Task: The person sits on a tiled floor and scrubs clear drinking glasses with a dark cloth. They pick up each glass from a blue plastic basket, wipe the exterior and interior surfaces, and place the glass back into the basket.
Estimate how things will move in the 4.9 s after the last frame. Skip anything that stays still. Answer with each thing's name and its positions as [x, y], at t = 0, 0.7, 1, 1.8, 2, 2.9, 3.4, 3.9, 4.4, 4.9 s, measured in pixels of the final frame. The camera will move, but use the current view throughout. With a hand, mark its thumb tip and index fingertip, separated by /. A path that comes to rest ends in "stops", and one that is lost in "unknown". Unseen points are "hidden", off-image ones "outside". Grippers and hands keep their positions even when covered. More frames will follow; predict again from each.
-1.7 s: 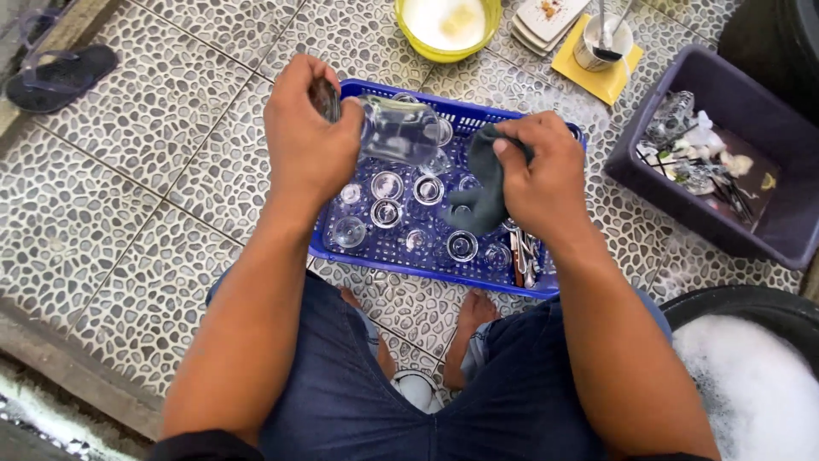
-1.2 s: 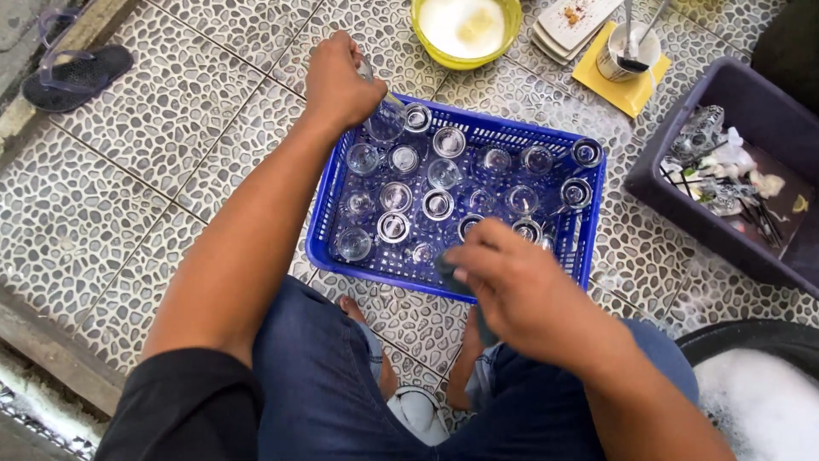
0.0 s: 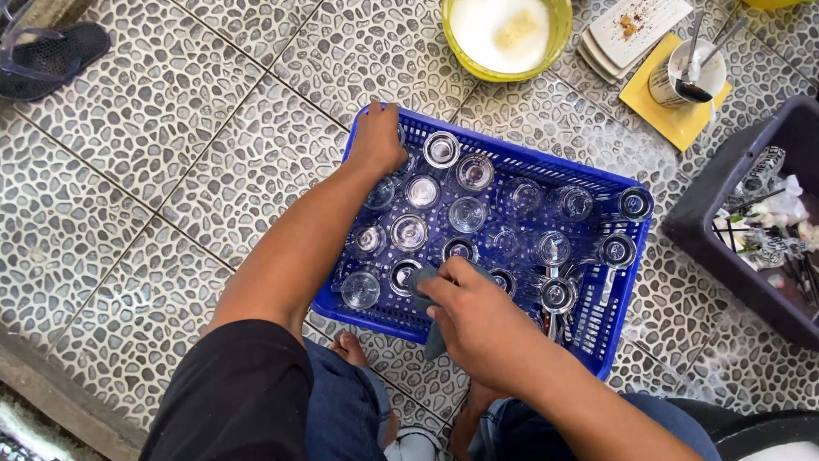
dark grey cloth: [433, 297] [462, 304] [464, 302] [479, 303] [480, 305] [508, 292] [658, 219] [592, 424] [561, 307] [501, 373]
tall fluted footed glass: [442, 151] [442, 151] [442, 151] [439, 161] [439, 160] [438, 143] [530, 244] [498, 329] [510, 401] [492, 370]
left hand: [401, 153]/[393, 118] [403, 166]/[396, 126] [425, 171]/[436, 105] [439, 172]/[452, 144] [442, 168]/[452, 137] [440, 136]/[429, 103] [452, 126]/[443, 140] [478, 228]/[480, 231] [500, 277]/[513, 274] [472, 253]/[490, 229]
right hand: [436, 309]/[418, 290] [450, 345]/[427, 338] [467, 351]/[429, 338] [459, 343]/[439, 329] [460, 340]/[439, 326] [520, 271]/[510, 247] [731, 204]/[740, 194] [582, 459]/[603, 341] [547, 302]/[565, 284] [496, 364]/[490, 361]

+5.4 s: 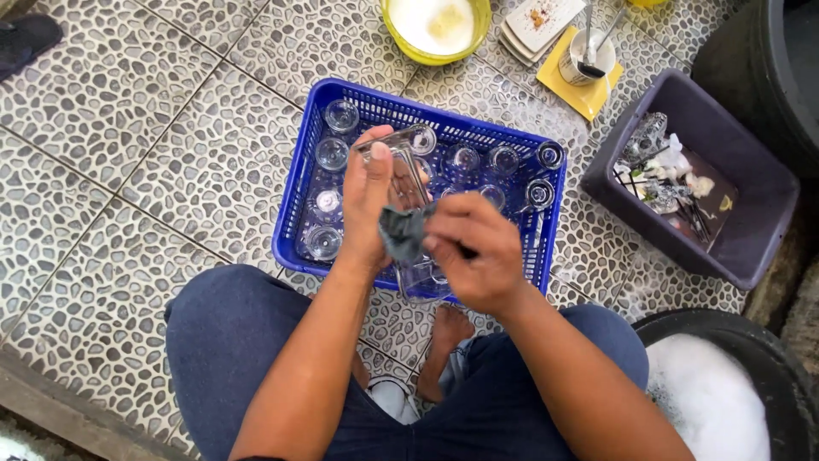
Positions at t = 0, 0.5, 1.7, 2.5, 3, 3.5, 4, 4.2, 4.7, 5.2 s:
dark grey cloth: [407, 233] [456, 166] [453, 186] [466, 193] [477, 195] [444, 207] [408, 208] [420, 211] [386, 197] [412, 255]
tall fluted footed glass: [409, 215] [444, 251] [424, 242] [428, 262] [427, 254] [383, 189] [365, 181] [359, 178] [392, 196] [368, 185]
left hand: [373, 145]/[389, 130] [479, 239]/[466, 185] [459, 224]/[452, 186] [450, 240]/[463, 204] [438, 215]/[455, 199] [340, 147]/[368, 153] [311, 141]/[345, 153] [307, 137]/[342, 148] [368, 154]/[369, 161] [328, 134]/[351, 146]
right hand: [427, 233]/[424, 230] [488, 155]/[483, 162] [461, 171]/[459, 160] [465, 187]/[470, 173] [469, 168]/[474, 166] [460, 219]/[475, 216] [407, 260]/[430, 218] [449, 221]/[463, 207] [410, 262]/[393, 213] [412, 277]/[419, 217]

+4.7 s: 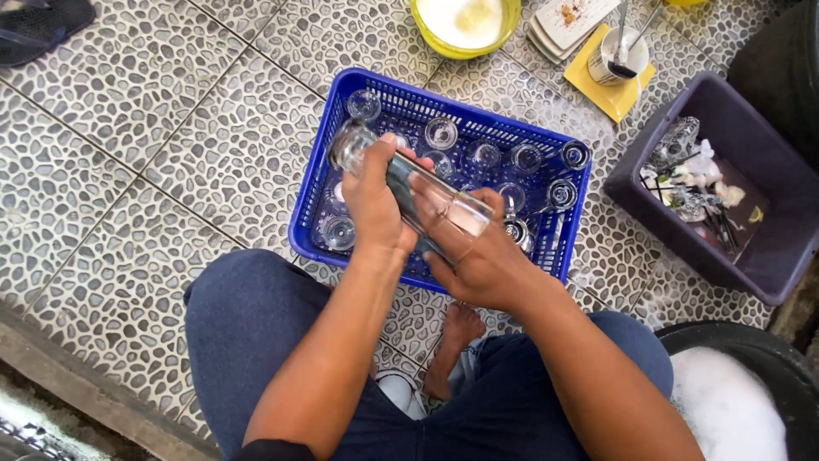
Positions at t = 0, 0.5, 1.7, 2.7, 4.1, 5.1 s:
dark grey cloth: [407, 186] [430, 246] [471, 242] [431, 191] [458, 185] [447, 196]
tall fluted footed glass: [412, 186] [390, 172] [396, 176] [401, 181] [425, 204] [410, 165]
left hand: [390, 141]/[391, 149] [352, 117]/[375, 131] [353, 135]/[354, 112] [400, 130]/[374, 132] [424, 134]/[429, 147] [388, 120]/[408, 137]
right hand: [428, 254]/[414, 203] [429, 269]/[440, 208] [487, 235]/[455, 221] [432, 233]/[401, 209] [443, 213]/[439, 176] [430, 243]/[440, 178]

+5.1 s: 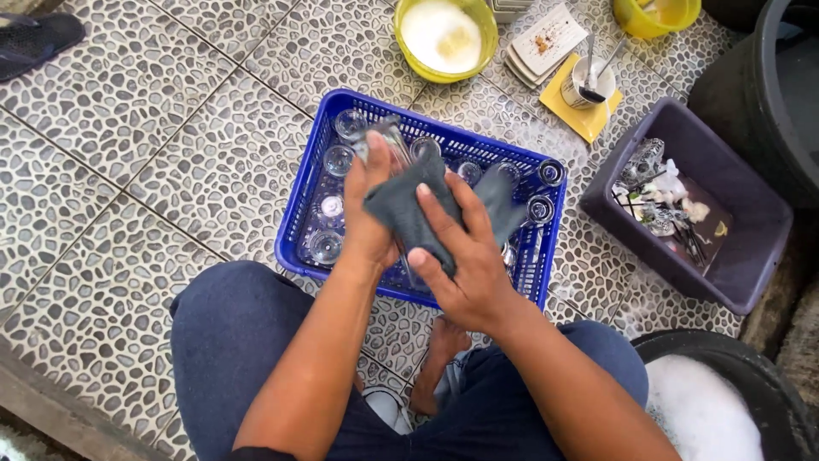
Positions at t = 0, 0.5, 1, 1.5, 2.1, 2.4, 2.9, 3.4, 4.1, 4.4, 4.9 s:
dark grey cloth: [429, 207] [401, 218] [441, 215] [419, 273] [463, 183] [454, 247] [419, 232] [420, 267] [422, 288] [442, 245] [436, 272]
tall fluted footed glass: [394, 179] [409, 212] [410, 218] [368, 183] [408, 203] [356, 180] [348, 183] [358, 187] [339, 181] [360, 188] [417, 190]
left hand: [373, 137]/[393, 153] [364, 144]/[404, 169] [389, 146]/[412, 159] [306, 145]/[334, 140] [389, 155]/[384, 151] [289, 141]/[318, 151] [291, 139]/[313, 148] [308, 138]/[327, 130] [286, 130]/[309, 138] [295, 140]/[315, 141] [396, 158]/[358, 105]
right hand: [413, 251]/[423, 191] [422, 251]/[400, 223] [440, 217]/[427, 198] [451, 243]/[405, 233] [458, 194]/[436, 204] [466, 225]/[460, 215] [431, 273]/[410, 259] [426, 274]/[399, 268] [456, 274]/[424, 240] [473, 209]/[431, 199] [497, 201]/[454, 191]

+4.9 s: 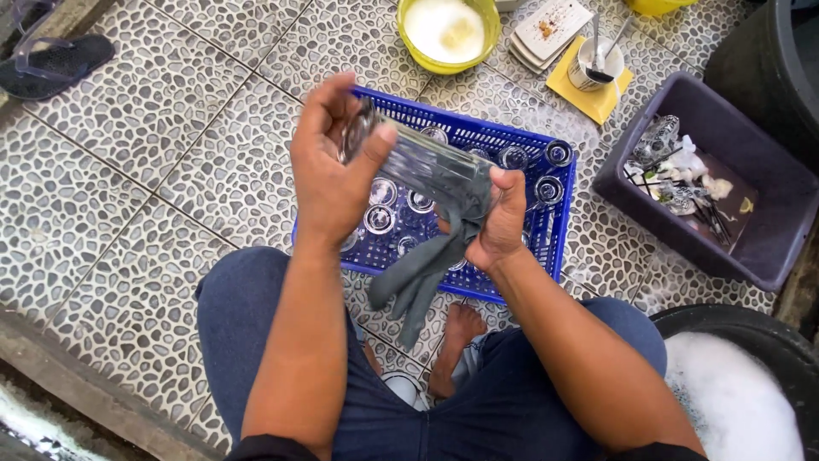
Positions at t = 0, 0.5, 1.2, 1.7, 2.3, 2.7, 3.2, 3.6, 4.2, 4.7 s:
dark grey cloth: [442, 243] [446, 229] [442, 206] [402, 183] [382, 212] [387, 221] [416, 233] [415, 231] [422, 237] [431, 237]
tall fluted footed glass: [416, 159] [431, 159] [440, 102] [406, 106] [399, 122] [400, 125] [400, 127] [398, 115] stops
left hand: [392, 124]/[356, 80] [417, 149]/[410, 121] [449, 65]/[423, 49] [422, 89]/[410, 61] [414, 111]/[407, 87] [411, 123]/[405, 99] [411, 130]/[402, 106] [420, 117]/[404, 92] [394, 165]/[384, 140] [399, 177]/[380, 143]
right hand: [496, 170]/[456, 165] [491, 153]/[442, 157] [433, 185]/[425, 179] [403, 204]/[410, 212] [383, 236]/[392, 229] [383, 244]/[389, 230] [386, 252]/[385, 236] [387, 252]/[385, 236] [398, 262]/[395, 248] [402, 265]/[396, 248]

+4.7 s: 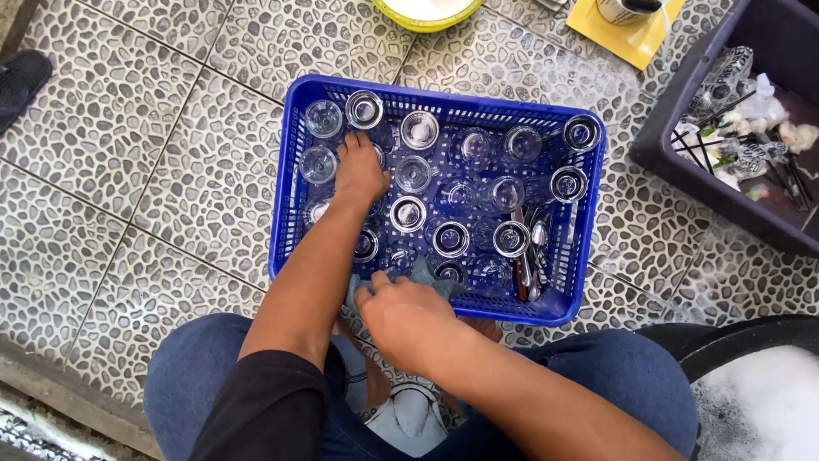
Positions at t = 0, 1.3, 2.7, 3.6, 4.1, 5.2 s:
dark grey cloth: [412, 279] [409, 281] [499, 214] [303, 310] [297, 288] [310, 209]
clear rounded drinking glass: [370, 160] [374, 161] [295, 205] [290, 265] [320, 247] [329, 257]
left hand: [385, 174]/[358, 137] [389, 175]/[360, 142] [274, 204]/[274, 189] [215, 210]/[273, 227] [267, 194]/[303, 207] [314, 223]/[287, 179]
right hand: [377, 323]/[370, 296] [376, 327]/[371, 295] [515, 184]/[520, 167] [344, 341]/[308, 329] [339, 336]/[339, 332] [383, 285]/[318, 252]

